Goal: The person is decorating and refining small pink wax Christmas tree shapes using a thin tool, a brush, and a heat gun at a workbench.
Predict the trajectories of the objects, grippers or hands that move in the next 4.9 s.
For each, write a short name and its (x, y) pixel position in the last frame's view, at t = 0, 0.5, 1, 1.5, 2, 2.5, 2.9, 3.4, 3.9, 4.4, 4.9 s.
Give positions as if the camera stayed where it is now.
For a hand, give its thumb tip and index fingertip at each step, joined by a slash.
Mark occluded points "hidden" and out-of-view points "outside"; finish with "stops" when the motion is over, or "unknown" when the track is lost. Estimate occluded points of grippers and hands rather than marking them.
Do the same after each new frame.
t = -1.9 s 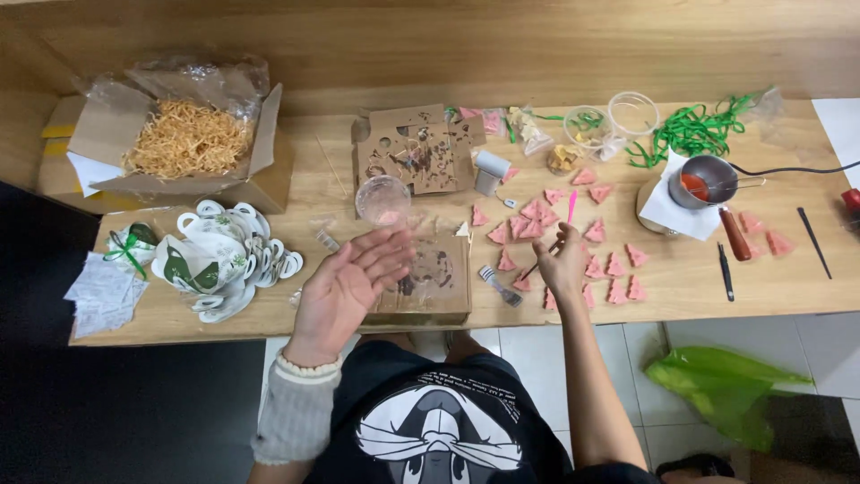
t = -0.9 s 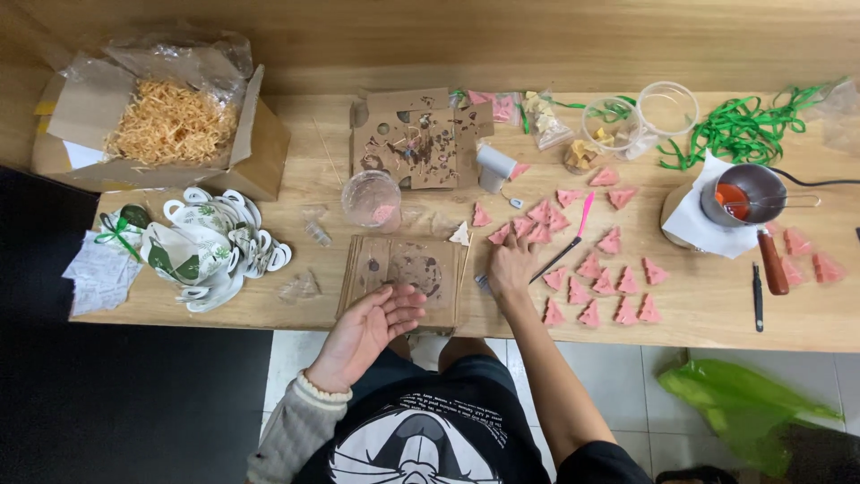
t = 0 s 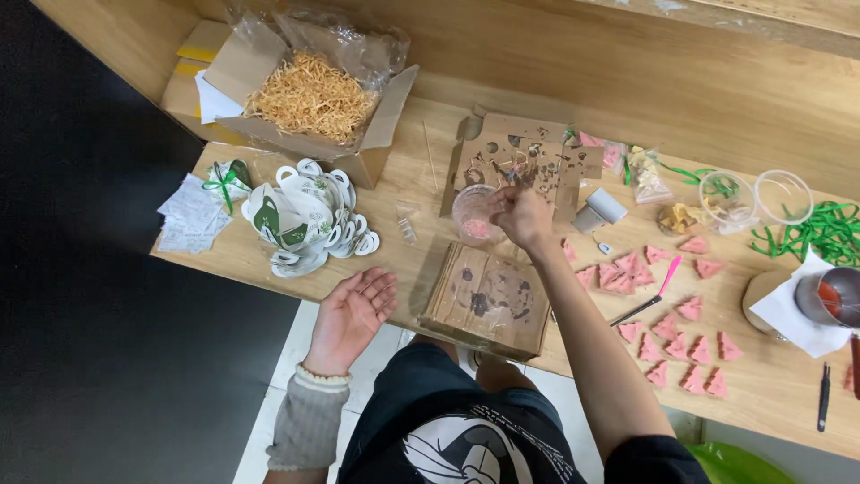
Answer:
pink wax tree in clear plastic mold: (607, 274) (607, 274) (607, 274) (607, 274) (607, 274) (622, 282) (521, 307) (332, 296) (313, 249) (325, 221) (326, 231)
thin wooden skewer: (430, 155) (430, 155) (430, 155) (430, 155) (430, 155) (430, 155) (430, 155) (430, 155) (430, 155) (437, 176) (417, 186)
left hand: (355, 276)/(376, 273) (390, 267)/(409, 267) (419, 268)/(438, 270) (403, 265)/(424, 267) (381, 268)/(400, 269) (443, 270)/(463, 272) (487, 276)/(516, 284) (318, 278)/(355, 272) (305, 238)/(340, 233) (312, 215)/(339, 205) (313, 215)/(342, 207)
right hand: (492, 209)/(496, 206) (604, 299)/(607, 295) (587, 299)/(588, 290) (522, 218)/(513, 203) (614, 282)/(628, 263) (613, 292)/(624, 261) (525, 330)/(524, 276) (435, 280)/(442, 250) (413, 193)/(425, 164) (431, 186)/(437, 177) (408, 218)/(426, 174)

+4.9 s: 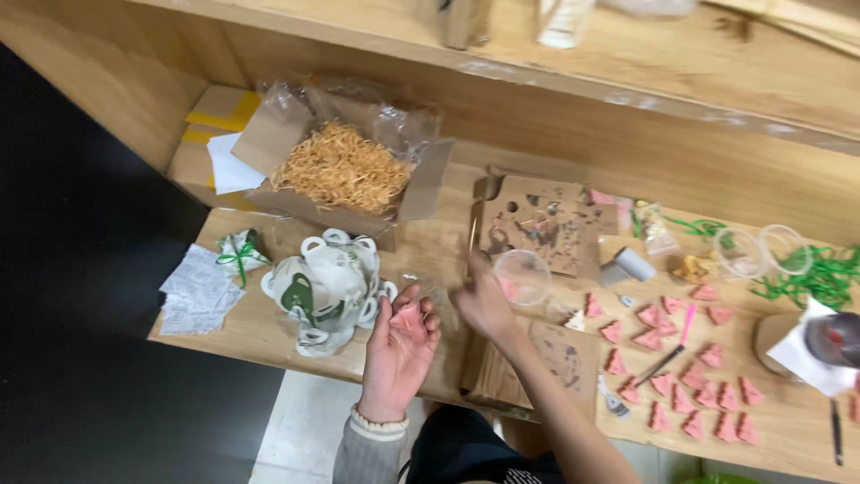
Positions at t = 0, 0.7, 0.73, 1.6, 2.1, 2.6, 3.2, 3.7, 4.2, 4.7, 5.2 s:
pink wax tree in clear plastic mold: (407, 319) (618, 411) (624, 410) (674, 437) (660, 431) (660, 425) (667, 426) (666, 429) (648, 405) (654, 414) (648, 409)
thin wooden skewer: (470, 255) (798, 452) (798, 459) (738, 447) (726, 453) (724, 448) (728, 453) (731, 456) (712, 396) (727, 418) (723, 426)
left hand: (384, 297)/(416, 289) (595, 357)/(618, 340) (602, 358)/(626, 341) (646, 386)/(671, 361) (637, 384)/(661, 356) (631, 383)/(656, 354) (635, 384)/(657, 353) (634, 385)/(658, 356) (604, 346)/(631, 332) (625, 362)/(647, 353) (614, 357)/(641, 360)
right hand: (460, 287)/(474, 241) (796, 439)/(769, 435) (802, 447)/(780, 462) (668, 399)/(669, 400) (673, 402)/(665, 402) (672, 396)/(663, 398) (677, 400)/(668, 407) (679, 401)/(672, 405) (674, 397)/(667, 382) (655, 381)/(657, 387) (655, 388)/(654, 396)

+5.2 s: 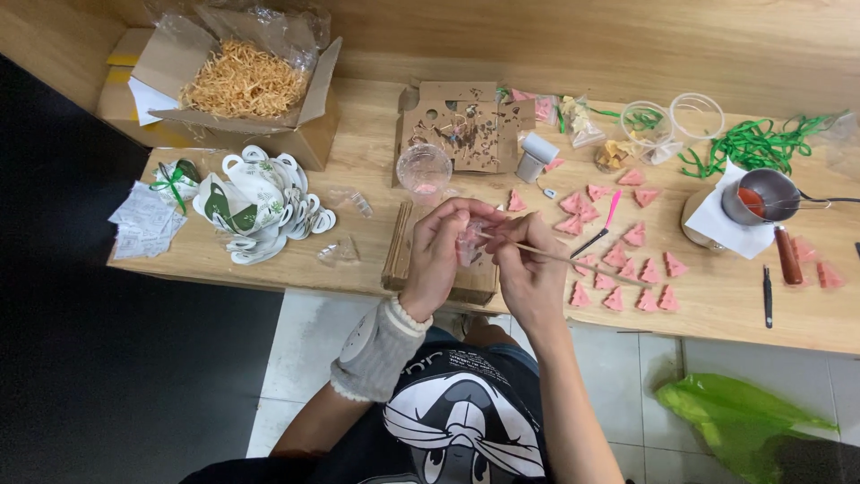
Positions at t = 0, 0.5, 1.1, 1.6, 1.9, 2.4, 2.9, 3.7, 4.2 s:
thin wooden skewer: (564, 261) (558, 263) (557, 266) (553, 270) (554, 269) (560, 261) (559, 263) (557, 269) (549, 281)
left hand: (463, 214)/(490, 214) (458, 208)/(488, 205) (453, 208)/(480, 202) (453, 209)/(478, 200) (455, 209)/(479, 202) (461, 210)/(483, 204) (458, 209)/(480, 200) (451, 203)/(471, 193) (445, 202)/(465, 192)
right hand: (508, 239)/(504, 245) (506, 235)/(506, 243) (494, 241)/(498, 249) (490, 245)/(497, 255) (492, 244)/(496, 253) (496, 240)/(500, 249) (493, 243)/(499, 252) (490, 248)/(498, 257) (483, 258)/(490, 263)

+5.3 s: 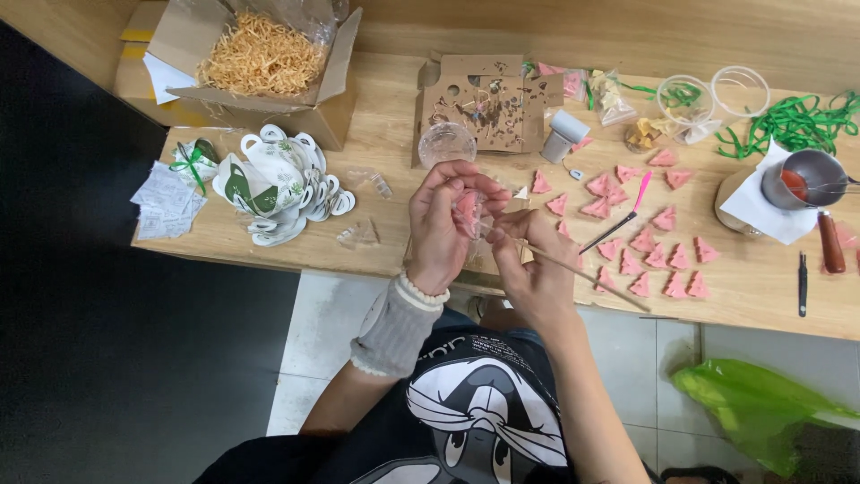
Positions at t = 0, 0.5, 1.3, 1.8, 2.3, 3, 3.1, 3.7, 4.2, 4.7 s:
pink wax tree in clear plastic mold: (468, 212) (456, 203) (511, 215) (512, 226) (511, 219) (507, 226) (510, 225) (517, 218) stops
thin wooden skewer: (570, 269) (564, 234) (586, 204) (645, 232) (641, 231) (637, 222) (637, 224) (635, 241) (619, 249) (637, 233)
left hand: (456, 181)/(474, 169) (442, 178)/(460, 163) (489, 209)/(522, 187) (508, 225)/(523, 189) (503, 225)/(518, 189) (509, 230)/(523, 198) (508, 230)/(522, 196) (502, 219)/(525, 191) stops
right hand: (500, 232)/(505, 238) (537, 216)/(529, 212) (566, 197)/(558, 173) (569, 206)/(567, 210) (559, 209)/(555, 215) (560, 208)/(554, 215) (559, 210)/(554, 216) (562, 205)/(556, 206) (559, 207)/(557, 208) (558, 209)/(556, 214)

